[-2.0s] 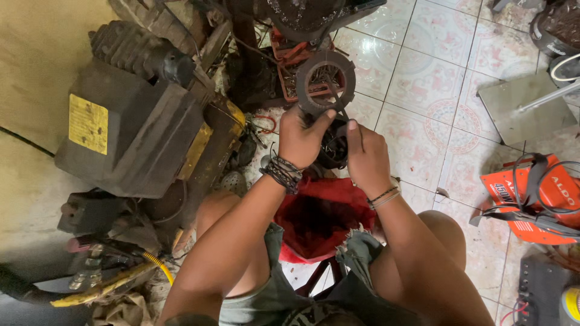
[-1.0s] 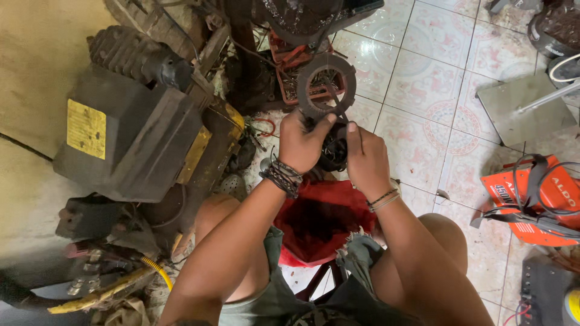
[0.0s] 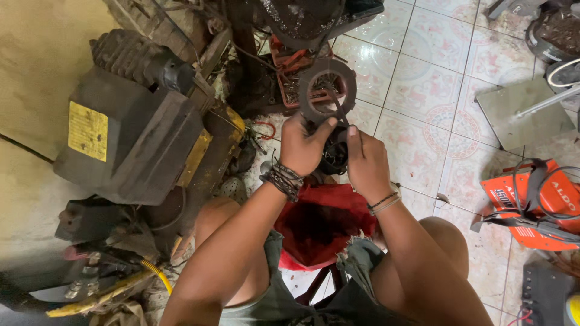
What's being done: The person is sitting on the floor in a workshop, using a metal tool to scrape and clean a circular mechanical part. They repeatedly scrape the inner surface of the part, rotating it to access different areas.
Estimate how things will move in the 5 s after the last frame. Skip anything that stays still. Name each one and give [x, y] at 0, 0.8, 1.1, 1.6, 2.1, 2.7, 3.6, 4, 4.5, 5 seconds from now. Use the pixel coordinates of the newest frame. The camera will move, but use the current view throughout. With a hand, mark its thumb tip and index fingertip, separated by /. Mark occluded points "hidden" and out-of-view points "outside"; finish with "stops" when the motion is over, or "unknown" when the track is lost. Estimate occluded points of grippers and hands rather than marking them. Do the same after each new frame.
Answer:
dark ring-shaped clutch plate: [327, 91] [327, 89] [332, 90] [323, 89] [330, 92] [324, 90] [320, 87] [328, 93] [319, 88] [281, 66]
left hand: [332, 116]/[331, 110] [332, 117]/[331, 112] [333, 119]/[332, 115] [327, 112]/[329, 107] [331, 118]/[331, 112] [329, 114]/[329, 108] [324, 111]/[326, 106] [332, 118]/[330, 112] [325, 109]/[325, 102] [290, 97]/[291, 87]
right hand: [357, 127]/[348, 158] [356, 127]/[349, 156] [360, 124]/[350, 156] [356, 126]/[347, 157] [355, 126]/[347, 155] [356, 127]/[347, 158] [355, 126]/[345, 158] [357, 125]/[347, 156] [355, 126]/[342, 157] [344, 135]/[345, 165]

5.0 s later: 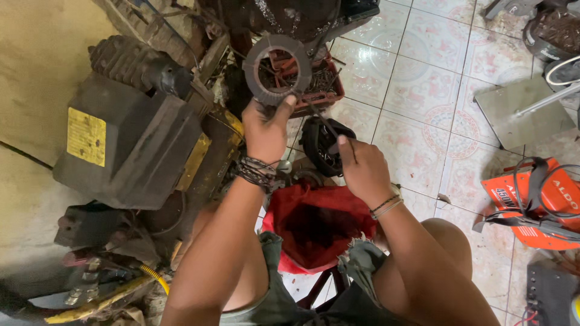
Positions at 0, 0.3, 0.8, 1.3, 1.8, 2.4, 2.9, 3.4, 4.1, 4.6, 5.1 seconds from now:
dark ring-shaped clutch plate: [277, 70] [296, 75] [316, 85] [286, 76] [290, 76] [285, 77] [296, 77] [313, 83] [310, 84] [310, 85] [313, 88]
thin metal hacksaw blade: [339, 138] [353, 128] [351, 128] [339, 136] [340, 135] [338, 136] [349, 131] [348, 130] [343, 132] stops
left hand: [286, 99]/[287, 90] [297, 103]/[300, 94] [311, 105]/[314, 99] [295, 102]/[296, 91] [298, 101]/[297, 88] [294, 100]/[294, 86] [301, 104]/[299, 89] [316, 109]/[316, 100] [316, 111]/[316, 102] stops
right hand: [342, 137]/[343, 167] [365, 128]/[339, 142] [364, 129]/[345, 146] [345, 129]/[340, 159] [345, 133]/[341, 162] [343, 134]/[342, 162] [357, 130]/[338, 144] [356, 130]/[345, 152] [348, 129]/[335, 150] [349, 129]/[340, 158] [350, 130]/[341, 159]

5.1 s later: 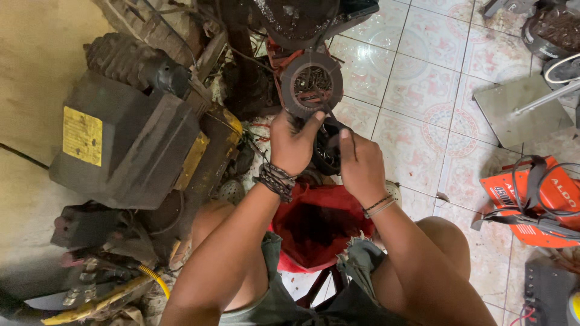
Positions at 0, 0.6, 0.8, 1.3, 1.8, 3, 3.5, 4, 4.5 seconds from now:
dark ring-shaped clutch plate: [312, 86] [306, 80] [304, 80] [309, 85] [308, 85] [319, 86] [299, 75] stops
left hand: [318, 110]/[318, 99] [314, 108]/[313, 94] [313, 108]/[313, 97] [318, 110]/[318, 101] [315, 107]/[316, 98] [310, 103]/[314, 97] [296, 100]/[302, 100] [290, 99]/[297, 97] [293, 96]/[300, 94]
right hand: [350, 128]/[340, 158] [350, 125]/[338, 155] [350, 130]/[343, 157] [345, 129]/[343, 152] [347, 128]/[339, 148] [354, 130]/[348, 144] [358, 128]/[348, 150] [343, 140]/[346, 163] [356, 133]/[349, 163]

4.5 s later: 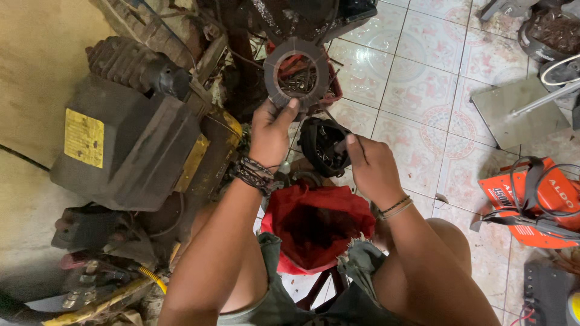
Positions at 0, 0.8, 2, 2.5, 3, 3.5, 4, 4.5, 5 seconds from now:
dark ring-shaped clutch plate: [296, 74] [306, 81] [307, 79] [310, 80] [308, 83] [298, 80] [277, 70] [288, 72] [296, 78]
thin metal hacksaw blade: [348, 135] [345, 134] [360, 130] [350, 132] [350, 131] [340, 134] [336, 139] [343, 135] [344, 134]
left hand: [293, 98]/[299, 97] [301, 105]/[308, 99] [296, 102]/[307, 95] [304, 104]/[312, 99] [304, 106]/[310, 109] [300, 102]/[306, 103] [283, 98]/[291, 93] [289, 100]/[296, 99] [292, 103]/[300, 102]
right hand: [355, 134]/[348, 165] [350, 135]/[346, 163] [371, 130]/[346, 144] [352, 130]/[343, 147] [357, 129]/[341, 151] [343, 130]/[337, 155] [338, 139]/[338, 165] [346, 136]/[345, 159] [350, 136]/[346, 159]

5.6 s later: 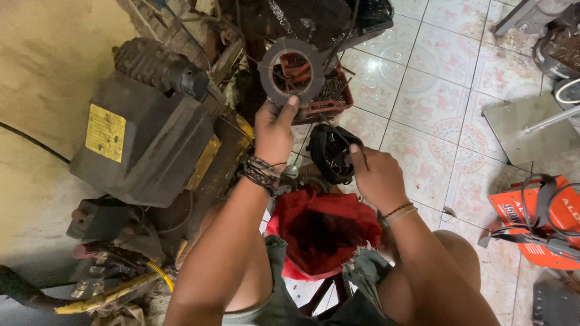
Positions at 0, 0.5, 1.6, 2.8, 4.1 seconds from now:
dark ring-shaped clutch plate: [292, 72] [355, 116] [349, 95] [334, 85] [336, 85]
thin metal hacksaw blade: [351, 146] [391, 136] [377, 128] [354, 126] [354, 127]
left hand: [292, 96]/[301, 97] [339, 133]/[342, 138] [344, 116]/[347, 117] [329, 106]/[337, 110] [335, 113]/[338, 108]
right hand: [356, 149]/[355, 172] [377, 128]/[370, 138] [370, 108]/[363, 118] [364, 126]/[344, 134] [365, 127]/[344, 134]

